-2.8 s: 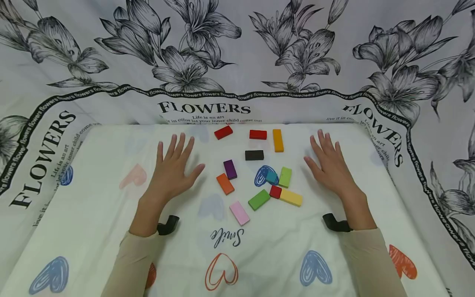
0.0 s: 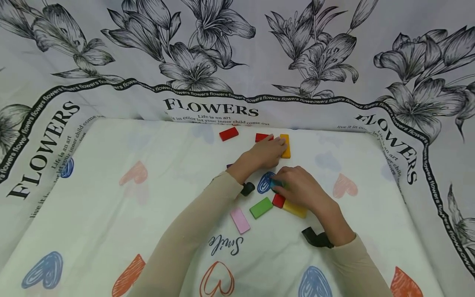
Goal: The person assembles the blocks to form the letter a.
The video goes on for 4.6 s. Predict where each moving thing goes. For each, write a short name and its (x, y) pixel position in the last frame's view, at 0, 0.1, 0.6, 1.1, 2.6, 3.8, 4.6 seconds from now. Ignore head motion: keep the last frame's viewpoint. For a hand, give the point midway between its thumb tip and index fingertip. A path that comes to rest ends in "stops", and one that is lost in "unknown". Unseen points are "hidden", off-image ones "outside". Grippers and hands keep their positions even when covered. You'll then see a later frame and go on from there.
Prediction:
small blue block: (275, 183) (275, 182) (284, 166) (286, 162) stops
left hand: (280, 152) (279, 152) (281, 151) (282, 144) (265, 141) (258, 140) (260, 140)
right hand: (268, 186) (268, 185) (279, 169) (280, 164) (279, 156) (280, 157) (279, 160)

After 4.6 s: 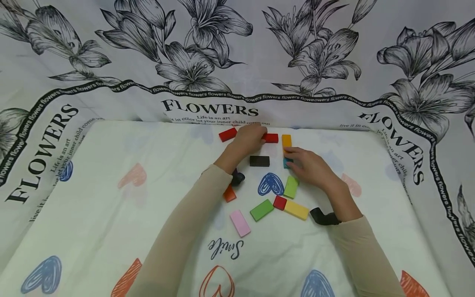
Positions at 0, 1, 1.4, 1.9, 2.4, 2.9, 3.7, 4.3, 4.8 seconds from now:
red rectangular block: (228, 134) (228, 134) (228, 134) (228, 134) (230, 134) (230, 134) (238, 137) (247, 138) (254, 137)
left hand: (260, 140) (266, 137) (257, 134) (232, 132) (224, 133) (222, 135) (231, 137) (239, 138) (246, 139)

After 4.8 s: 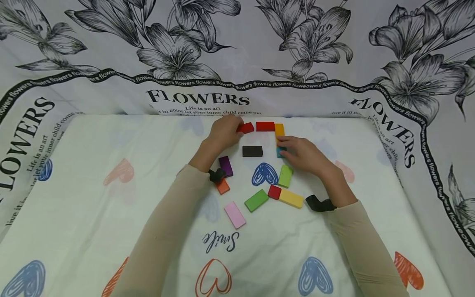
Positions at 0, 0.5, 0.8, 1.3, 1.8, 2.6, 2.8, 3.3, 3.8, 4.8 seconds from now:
left hand: (238, 130) (240, 130) (239, 129) (240, 128) (243, 138) (278, 175) (282, 178) (282, 181) (279, 180) (276, 177)

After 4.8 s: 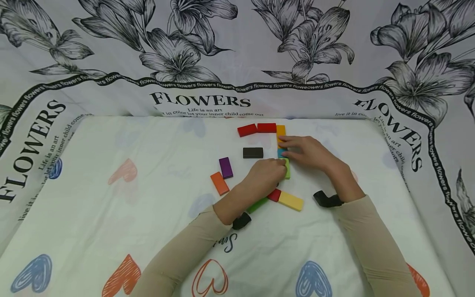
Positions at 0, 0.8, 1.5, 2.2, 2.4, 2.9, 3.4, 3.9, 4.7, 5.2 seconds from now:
dark brown block: (253, 153) (253, 153) (253, 153) (253, 153) (253, 153) (262, 153) (266, 152) stops
left hand: (277, 179) (280, 175) (258, 153) (244, 152) (244, 153) (251, 155) (257, 153) stops

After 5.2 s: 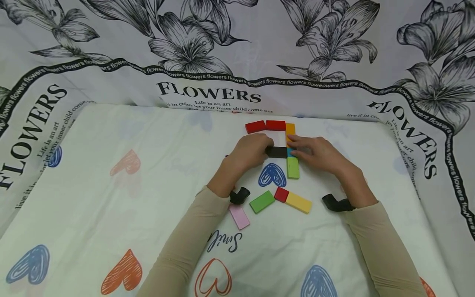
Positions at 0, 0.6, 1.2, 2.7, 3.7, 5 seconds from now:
purple block: hidden hidden hidden (234, 163) (236, 157) (255, 153)
left hand: (266, 152) (266, 152) (266, 152) (230, 170) (225, 162) (243, 157)

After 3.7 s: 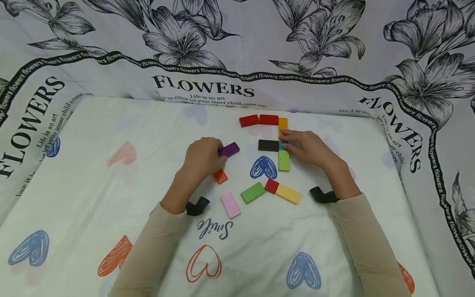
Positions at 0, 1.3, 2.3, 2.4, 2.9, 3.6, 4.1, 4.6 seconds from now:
purple block: (229, 150) (248, 147) stops
left hand: (218, 155) (236, 151) stops

